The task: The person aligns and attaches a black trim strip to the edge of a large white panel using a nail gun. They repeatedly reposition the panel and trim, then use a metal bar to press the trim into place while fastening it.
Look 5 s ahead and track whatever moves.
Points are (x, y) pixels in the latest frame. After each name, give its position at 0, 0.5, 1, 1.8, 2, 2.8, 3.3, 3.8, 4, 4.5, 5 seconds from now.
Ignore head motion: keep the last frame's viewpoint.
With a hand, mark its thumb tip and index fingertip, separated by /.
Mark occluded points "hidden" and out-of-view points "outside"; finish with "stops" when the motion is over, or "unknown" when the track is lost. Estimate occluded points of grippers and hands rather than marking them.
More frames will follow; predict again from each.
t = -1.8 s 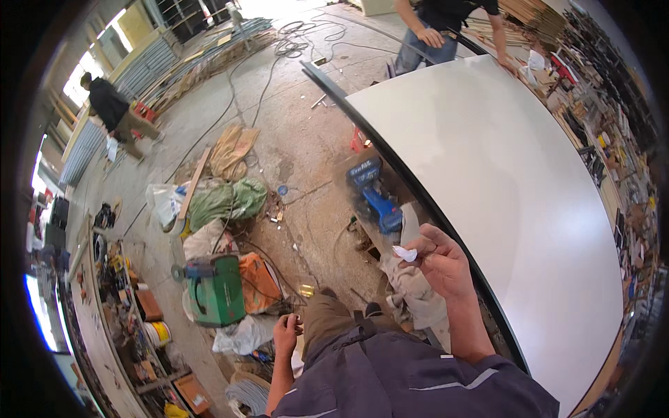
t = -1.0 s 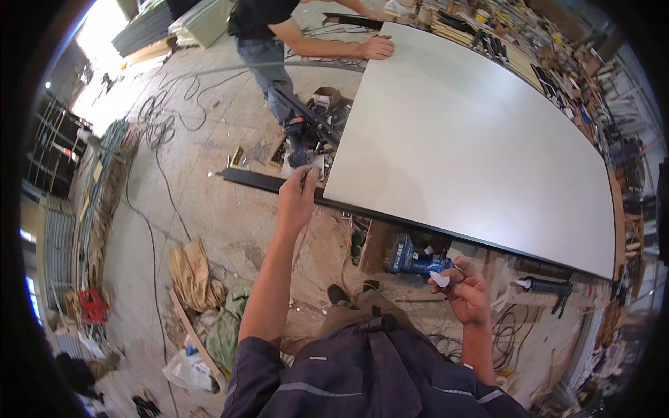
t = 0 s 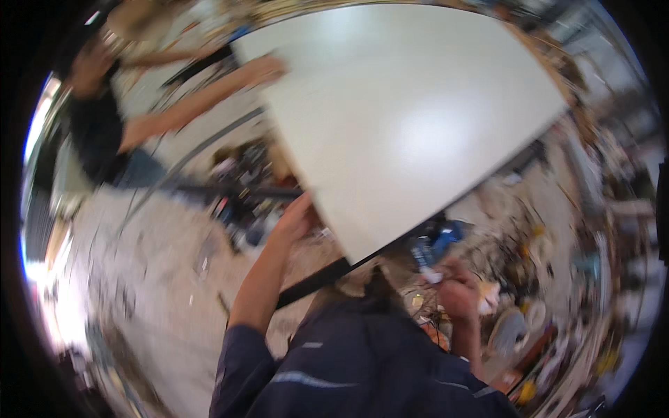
large white panel: (402, 110) (408, 118) (389, 133) (395, 138) (393, 137) (390, 144) (392, 143) (383, 146) stops
left hand: (312, 191)/(324, 190) (304, 194)/(322, 187) (315, 193)/(328, 193) (323, 190)/(334, 194) (323, 190)/(334, 195) (322, 190)/(330, 195) (323, 189)/(315, 192) (237, 250)/(238, 243) (205, 275)/(208, 264) (181, 291)/(187, 281) (183, 302)/(190, 292)
right hand: (445, 286)/(445, 257) (415, 283)/(415, 252) (399, 279)/(397, 250) (358, 273)/(346, 252) (355, 271)/(341, 252) (371, 275)/(352, 255) (352, 279)/(330, 258) (327, 296)/(308, 278) (306, 310)/(289, 289) (271, 316)/(262, 292) (335, 301)/(335, 262)

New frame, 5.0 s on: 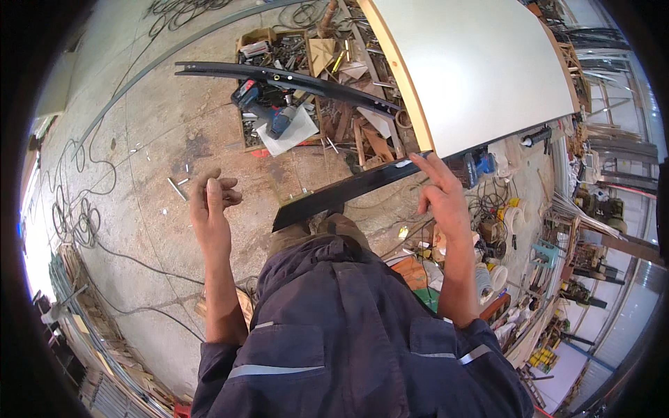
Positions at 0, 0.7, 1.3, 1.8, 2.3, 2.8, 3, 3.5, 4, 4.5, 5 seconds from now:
left hand: (211, 181)/(218, 170) (226, 173)/(235, 166) (220, 177)/(229, 170) (230, 174)/(239, 168) (222, 178)/(231, 172) (222, 182)/(231, 176) (224, 183)/(232, 177) (231, 186)/(239, 182) (229, 182)/(237, 176) (229, 186)/(236, 183) (241, 180)/(249, 179)
right hand: (427, 191)/(427, 153) (387, 211)/(388, 174) (337, 229)/(327, 194) (402, 193)/(409, 166) (350, 223)/(338, 188) (361, 226)/(341, 198) (381, 213)/(361, 185) (375, 223)/(359, 198) (344, 223)/(350, 219) (447, 186)/(443, 164) (414, 200)/(424, 164)

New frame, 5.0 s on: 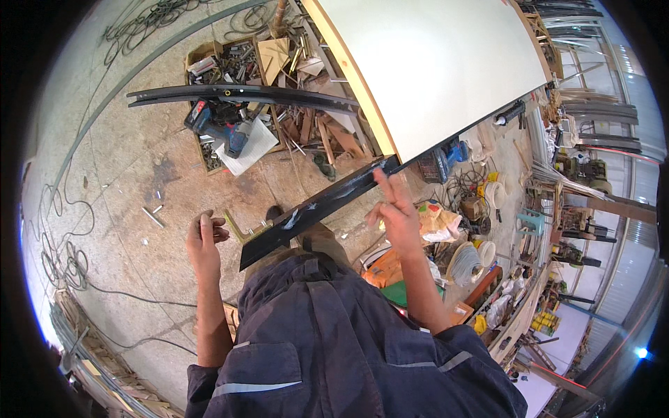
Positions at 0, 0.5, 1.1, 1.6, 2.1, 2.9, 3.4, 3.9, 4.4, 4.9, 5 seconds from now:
left hand: (203, 216)/(212, 212) (199, 221)/(208, 216) (196, 223)/(205, 218) (197, 221)/(204, 216) (161, 193)/(175, 182) (428, 200)/(423, 200) (440, 207)/(432, 201) (480, 158)/(472, 154) (486, 145)/(479, 142) (452, 114)/(439, 108) (374, 80)/(355, 78)
right hand: (382, 208)/(388, 169) (413, 171)/(405, 142) (405, 167)/(397, 141) (428, 143)/(414, 104) (472, 178)/(461, 135) (457, 225)/(456, 216) (455, 147)/(456, 129) (461, 167)/(460, 161) (486, 166)/(479, 163) (500, 118)/(491, 115) (503, 107)/(493, 106)

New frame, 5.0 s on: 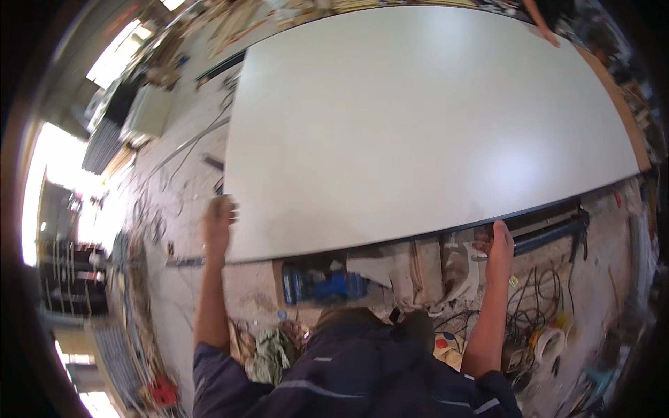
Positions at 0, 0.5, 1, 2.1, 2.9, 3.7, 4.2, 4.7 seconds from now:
large white panel: (418, 131) (409, 120) (359, 137) (439, 124) (378, 148) (444, 119) (422, 152) (443, 122)
left hand: (226, 202)/(229, 199) (223, 129)/(227, 133) (218, 139)/(219, 138) (213, 125)/(201, 139) (209, 141)/(209, 144) (204, 131)/(201, 149) (199, 135)/(195, 149) (199, 139)/(196, 133)
right hand: (498, 221)/(491, 219) (532, 206)/(527, 222) (547, 206)/(547, 227) (556, 202)/(545, 209) (565, 229)/(568, 227) (553, 195)/(547, 204) (558, 140)/(575, 141) (523, 115)/(535, 110)

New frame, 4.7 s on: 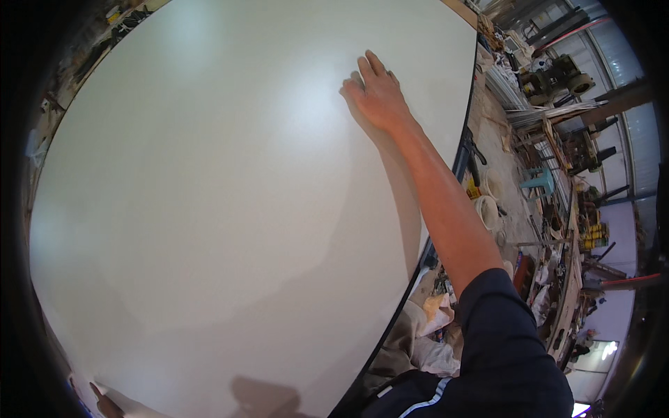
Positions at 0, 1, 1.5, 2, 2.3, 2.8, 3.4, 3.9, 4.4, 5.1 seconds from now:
large white panel: (246, 188) (209, 254) (172, 270) (206, 250) (201, 240) (190, 271) (170, 327) (167, 325) (161, 332) (152, 333)
left hand: (97, 388)/(89, 384) (109, 386)/(105, 386) (100, 367)/(108, 376) (97, 381)/(105, 377) (100, 387)/(105, 380) (107, 392)/(111, 387) (122, 408)/(115, 398) (124, 403)/(114, 397) (134, 410)/(127, 405) (149, 417)/(137, 410)
right hand: (348, 82)/(360, 60) (415, 128)/(420, 112) (410, 201)/(417, 178) (312, 358)/(318, 339) (302, 360)/(309, 344) (325, 346)/(336, 331) (380, 325)/(388, 307) (381, 324)/(390, 307) (384, 322)/(393, 306) (391, 307)/(400, 294)

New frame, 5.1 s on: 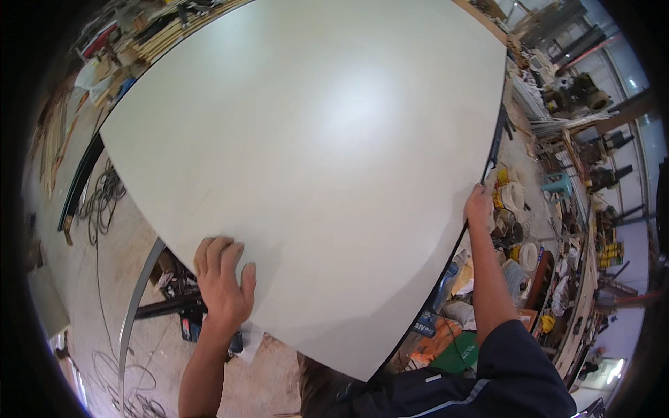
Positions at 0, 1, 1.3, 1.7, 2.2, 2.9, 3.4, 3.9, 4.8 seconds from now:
large white panel: (314, 162) (267, 128) stops
long gray metal bar: (127, 329) (127, 329) (127, 329) (127, 329) (151, 300) (176, 264) (163, 317) (186, 310) (169, 320)
left hand: (251, 263)/(242, 245) outside outside (148, 395)/(148, 390) (135, 321)/(125, 303) (155, 296)/(144, 286) (139, 349)/(132, 339) (129, 398)/(125, 395) (123, 374)/(125, 379)
right hand: (479, 188)/(481, 187) (411, 182)/(415, 165) (294, 281)/(301, 261) (268, 281)/(283, 266) (242, 233)/(259, 224) (235, 219)/(255, 217) (249, 218)/(272, 212) (252, 215)/(272, 219) (254, 223)/(272, 219)

